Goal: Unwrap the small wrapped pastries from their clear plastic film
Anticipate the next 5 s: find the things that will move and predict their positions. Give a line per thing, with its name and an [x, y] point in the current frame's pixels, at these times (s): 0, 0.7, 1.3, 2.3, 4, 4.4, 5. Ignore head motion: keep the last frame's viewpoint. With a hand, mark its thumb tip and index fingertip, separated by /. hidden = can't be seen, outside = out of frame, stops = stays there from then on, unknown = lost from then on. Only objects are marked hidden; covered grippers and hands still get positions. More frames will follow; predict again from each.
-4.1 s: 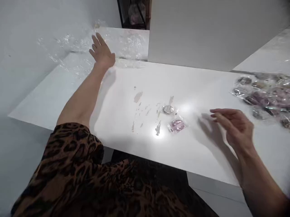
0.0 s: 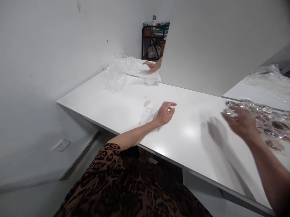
clear plastic film sheet: [152, 79] [152, 79] [168, 116] [169, 114] [163, 129] [154, 134] [162, 135]
left hand: [172, 108]/[176, 105] [150, 88]/[153, 86] [161, 119]/[165, 121] [163, 104]/[165, 104] [156, 97]/[158, 99] unknown

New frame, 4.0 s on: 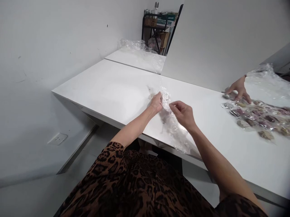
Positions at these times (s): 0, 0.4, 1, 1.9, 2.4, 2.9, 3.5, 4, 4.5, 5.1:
clear plastic film sheet: [171, 121] [163, 125] [171, 126] [179, 124] [175, 123] [178, 126] [175, 123] [173, 123] [154, 116] [165, 124]
yellow pastry in clear packet: hidden hidden hidden [181, 103] [182, 106] [187, 112] [184, 112] [193, 117] stops
pink pastry in clear packet: hidden hidden hidden [197, 121] [199, 120] [201, 120] [193, 115] [199, 118] stops
right hand: [169, 106]/[168, 108] [155, 113]/[152, 110] [175, 109]/[177, 102] [187, 114]/[188, 108] [179, 116]/[180, 111] [204, 122]/[203, 121] [203, 117]/[197, 113] [199, 111]/[197, 106] [188, 111]/[185, 108] [189, 111]/[186, 110]

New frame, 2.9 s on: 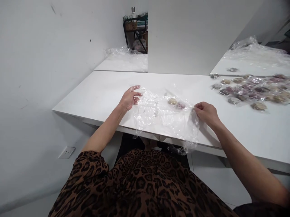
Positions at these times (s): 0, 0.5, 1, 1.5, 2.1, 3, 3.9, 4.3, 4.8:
clear plastic film sheet: [165, 116] [161, 114] [158, 114] [143, 112] [152, 116] [152, 86] [130, 109] [127, 110] [80, 57]
yellow pastry in clear packet: [172, 101] [166, 102] [168, 104] [168, 104] [168, 104] [168, 104] [156, 97] [159, 97] hidden
pink pastry in clear packet: [180, 105] [171, 103] [174, 103] [174, 103] [174, 103] [174, 103] [154, 100] [159, 100] hidden
left hand: [138, 95]/[139, 88] [131, 101]/[132, 95] [132, 103]/[132, 97] [123, 97]/[117, 88] [146, 104]/[142, 105] [141, 46]/[140, 52] [99, 97]/[105, 101] [95, 95]/[100, 99] [51, 49]/[57, 44]
right hand: [194, 108]/[194, 107] [191, 103]/[185, 101] [184, 98]/[183, 94] [177, 101]/[174, 99] [178, 101]/[175, 100] [187, 95]/[183, 94] [156, 95]/[159, 94] [166, 101]/[166, 100] unknown

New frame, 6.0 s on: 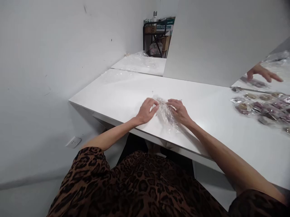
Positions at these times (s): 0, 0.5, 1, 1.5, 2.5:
clear plastic film sheet: [166, 113] [176, 105] [169, 101] [176, 115] [178, 130]
purple pastry in clear packet: [170, 117] [181, 111] [187, 107] [180, 104] hidden
left hand: [158, 107]/[158, 107] [174, 109]/[166, 95] [153, 90]/[157, 91] [165, 123]/[170, 118] [180, 107]/[172, 100]
right hand: [167, 106]/[165, 104] [178, 97]/[181, 103] [189, 95]/[190, 101] [185, 98]/[189, 99] [181, 98]/[183, 102]

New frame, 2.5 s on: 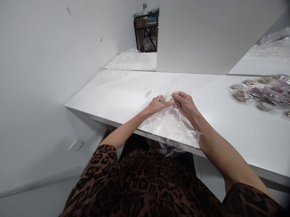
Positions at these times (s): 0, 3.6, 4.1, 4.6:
clear plastic film sheet: [172, 125] hidden [113, 92] hidden
purple pastry in clear packet: hidden [171, 104] [171, 104] [179, 98]
grey pastry in clear packet: hidden [160, 104] [160, 104] [175, 97]
left hand: [171, 102]/[165, 95] [149, 85]/[153, 84] [142, 70]/[143, 73] unknown

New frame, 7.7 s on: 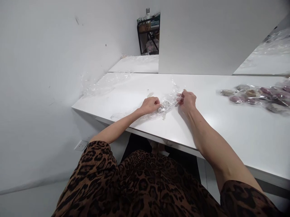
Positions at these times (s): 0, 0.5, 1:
clear plastic film sheet: [164, 104] [155, 106] [154, 123]
left hand: [161, 104]/[158, 105] [178, 119]/[177, 121] [166, 114]/[161, 107]

